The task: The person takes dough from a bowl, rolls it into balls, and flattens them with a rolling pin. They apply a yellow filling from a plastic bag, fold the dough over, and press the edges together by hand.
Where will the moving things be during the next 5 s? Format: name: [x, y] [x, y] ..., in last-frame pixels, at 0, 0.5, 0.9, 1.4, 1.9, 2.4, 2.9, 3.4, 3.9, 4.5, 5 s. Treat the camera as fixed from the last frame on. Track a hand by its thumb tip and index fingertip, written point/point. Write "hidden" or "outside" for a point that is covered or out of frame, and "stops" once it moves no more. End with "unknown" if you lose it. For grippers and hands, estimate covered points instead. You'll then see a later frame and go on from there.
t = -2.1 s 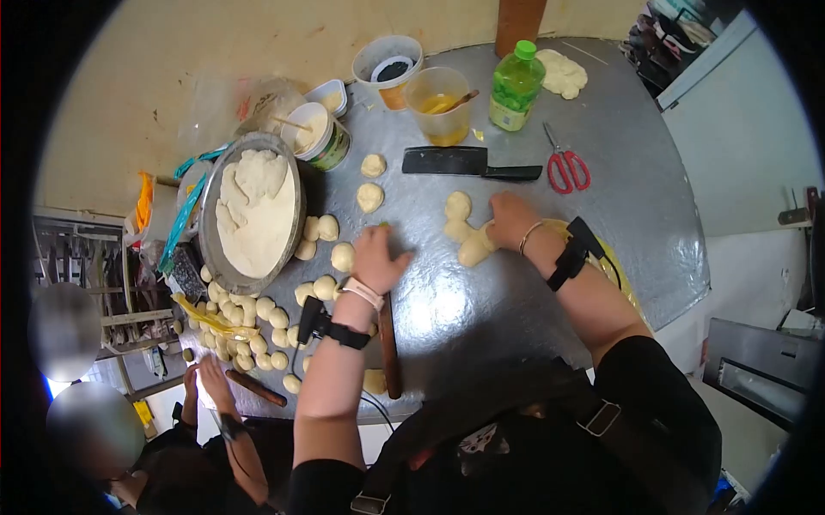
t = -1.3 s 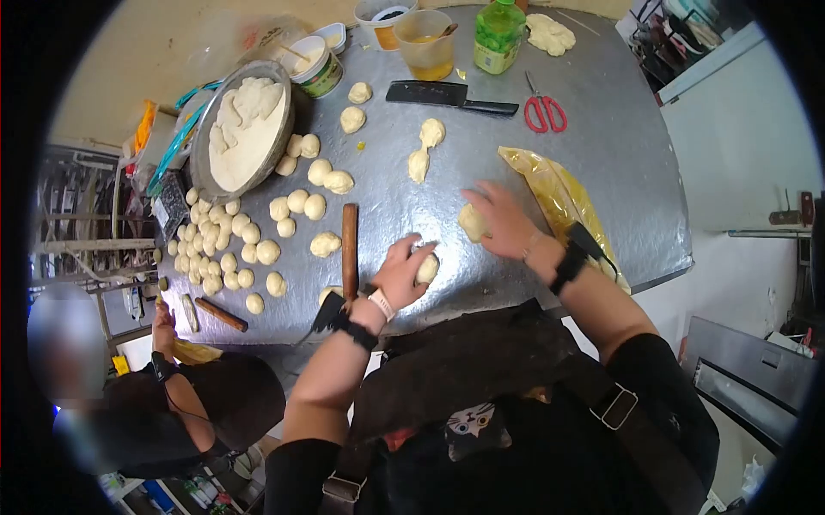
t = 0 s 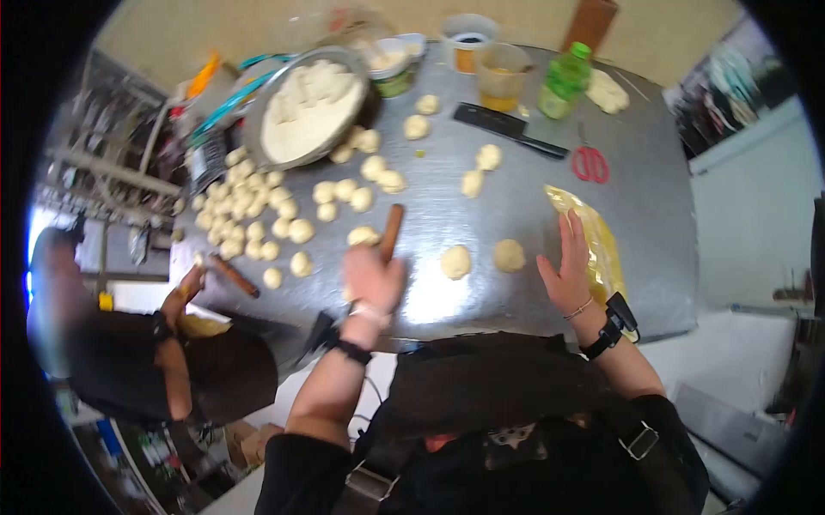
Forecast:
wooden rolling pin: [385, 251] [384, 243] [480, 264] [482, 197] [492, 229] [488, 267] [474, 316] [391, 258] stops
plastic piping bag of yellow filling: [598, 251] [598, 251] [598, 251] [598, 251] [598, 251] [598, 251] [582, 245] [574, 251] [561, 275] [578, 262] [537, 257]
left hand: [404, 263]/[385, 247] [393, 280]/[377, 265] [469, 268]/[455, 233] [455, 194]/[449, 187] [454, 223]/[442, 229] [472, 253]/[456, 216] [429, 331]/[436, 313] [385, 295]/[376, 283] [418, 321]/[420, 308] stops
right hand: [537, 262]/[553, 221] [538, 269]/[544, 232] [511, 269]/[513, 245] [509, 193]/[514, 177] [526, 239]/[531, 219] [512, 254]/[534, 222] [579, 242]/[595, 207] [556, 244]/[559, 223] [523, 261]/[530, 251] [525, 252]/[534, 243] [468, 261]/[479, 255]

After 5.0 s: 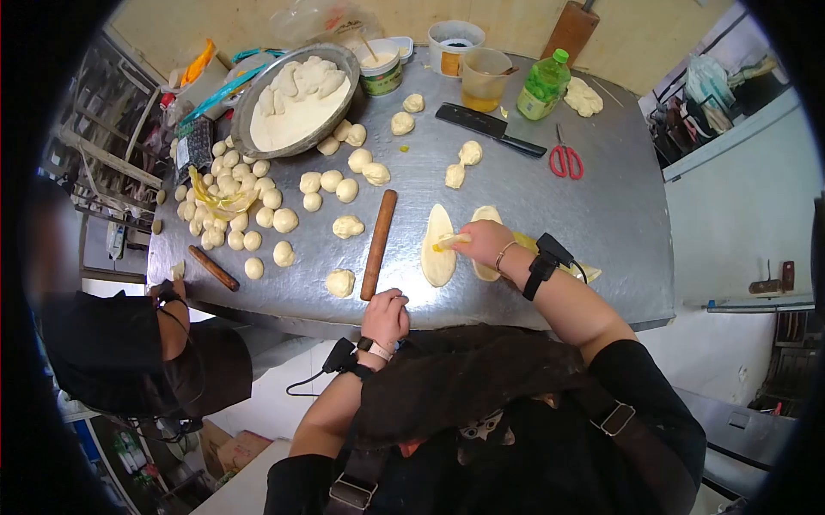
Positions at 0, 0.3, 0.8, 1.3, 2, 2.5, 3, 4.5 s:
plastic piping bag of yellow filling: [518, 245] [525, 242] [556, 222] stops
small dough piece: [438, 246] [438, 246] [438, 253] [438, 270] [440, 267] [434, 258] stops
small dough piece: [486, 241] [486, 241] [486, 241] [486, 241] [486, 241] [488, 257] [485, 264] [332, 84]
left hand: [401, 307]/[405, 300] [417, 251]/[411, 247] [437, 226]/[435, 219] [434, 315]/[438, 289] [421, 262]/[422, 251] [488, 262]/[488, 254] [475, 289]/[480, 265] [325, 87]/[326, 85]
right hand: [453, 247]/[462, 243] [459, 241]/[470, 238] [457, 217]/[456, 204] [457, 308]/[455, 284] [471, 255]/[470, 244] [503, 263]/[503, 256] [508, 283]/[507, 263] [498, 211]/[514, 186]

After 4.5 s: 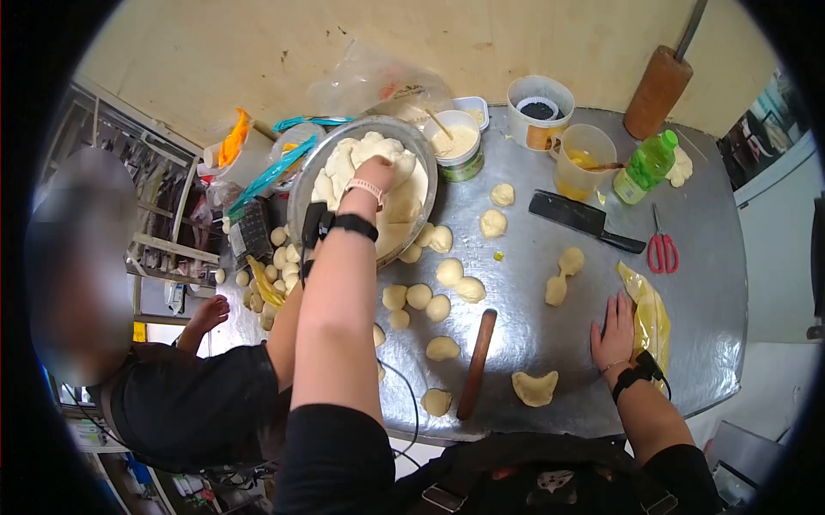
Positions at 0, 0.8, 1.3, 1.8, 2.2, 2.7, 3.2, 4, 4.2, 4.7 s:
small dough piece: [534, 388] [534, 388] [544, 389] [450, 267] [374, 240] [390, 220] hidden hidden hidden hidden
small dough piece: [400, 167] [411, 215] hidden hidden hidden hidden hidden hidden hidden hidden
small dough piece: [556, 290] [556, 290] [556, 290] [556, 290] [556, 290] [556, 290] [556, 290] [535, 368] [537, 371] [534, 363]
small dough piece: [571, 261] [571, 261] [571, 261] [571, 261] [571, 261] [571, 261] [571, 261] [590, 349] [589, 348] [583, 348]
left hand: [394, 177]/[394, 172] [422, 203]/[407, 204] [541, 386]/[548, 356] [448, 286]/[441, 252] [364, 230]/[343, 226] [388, 201]/[387, 207] [389, 143]/[366, 140] [539, 374]/[536, 346] [548, 382]/[552, 357] [567, 380]/[565, 340]
right hand: [596, 326]/[614, 298] [598, 326]/[614, 299] [598, 325]/[614, 301] [598, 327]/[614, 300] [599, 325]/[613, 298] [598, 326]/[613, 299] [598, 327]/[614, 301] [597, 381]/[587, 369] [597, 358]/[599, 337] [565, 378]/[576, 343]

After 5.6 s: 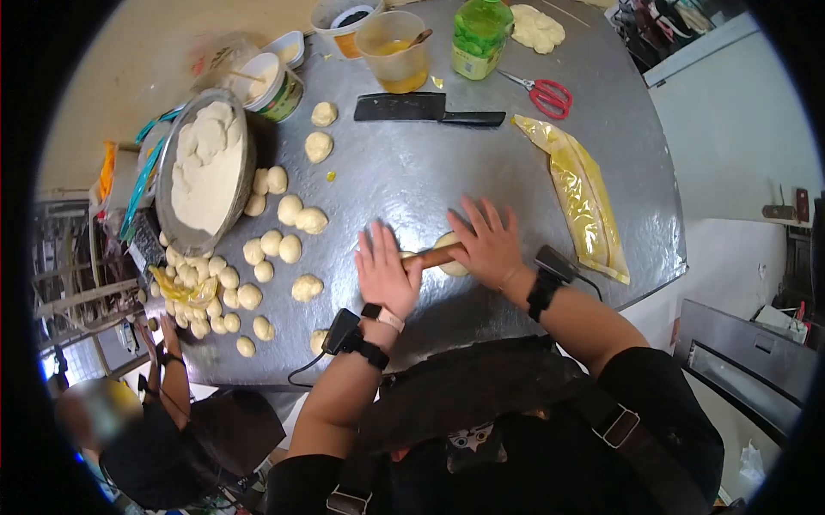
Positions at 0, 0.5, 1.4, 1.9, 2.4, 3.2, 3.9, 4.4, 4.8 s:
wooden rolling pin: [433, 256] [419, 211] [432, 319] [346, 294] [343, 287] [342, 290] [341, 300] stops
plastic piping bag of yellow filling: [583, 197] [583, 197] [576, 189] [559, 226] [546, 258] [487, 270] [520, 259] stops
small dough piece: [407, 259] [407, 259] [407, 259] [407, 259] [407, 259] [407, 259] [409, 272] [414, 289] [410, 298]
left hand: [415, 257]/[383, 226] [391, 233]/[390, 207] [406, 345]/[399, 336] [362, 331]/[345, 326] [371, 338]/[356, 328] [371, 340]/[359, 329] [391, 250]/[386, 247] [418, 343]/[411, 318] [395, 327]/[392, 302]
right hand: [454, 244]/[453, 212] [452, 214]/[448, 190] [559, 185]/[587, 142] [531, 220]/[532, 190] [474, 263]/[484, 250] [409, 279]/[428, 266] [403, 244]/[400, 228] [441, 331]/[429, 313] [431, 312]/[426, 284]

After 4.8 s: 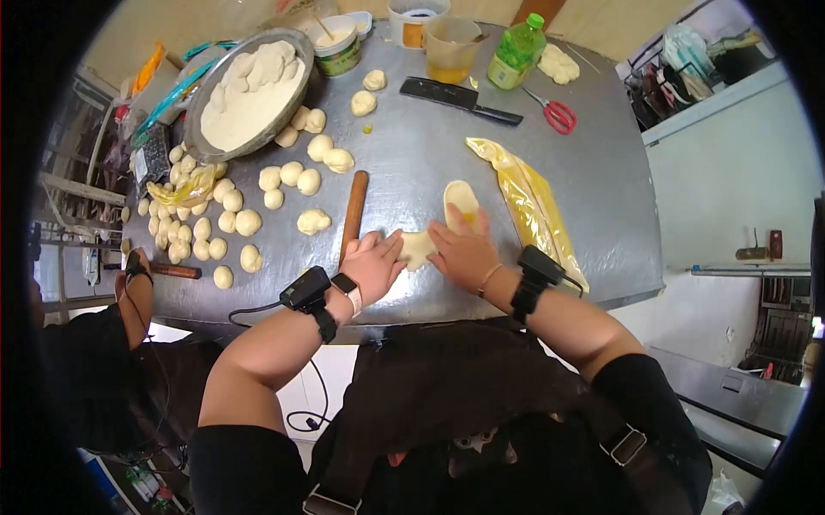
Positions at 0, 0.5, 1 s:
small dough piece: [463, 212] [463, 221] [465, 241]
left hand: [397, 271]/[401, 244] [434, 184]/[426, 188] [451, 289]/[462, 270]
right hand: [436, 261]/[435, 235] [464, 187]/[463, 178] [488, 284]/[485, 263]

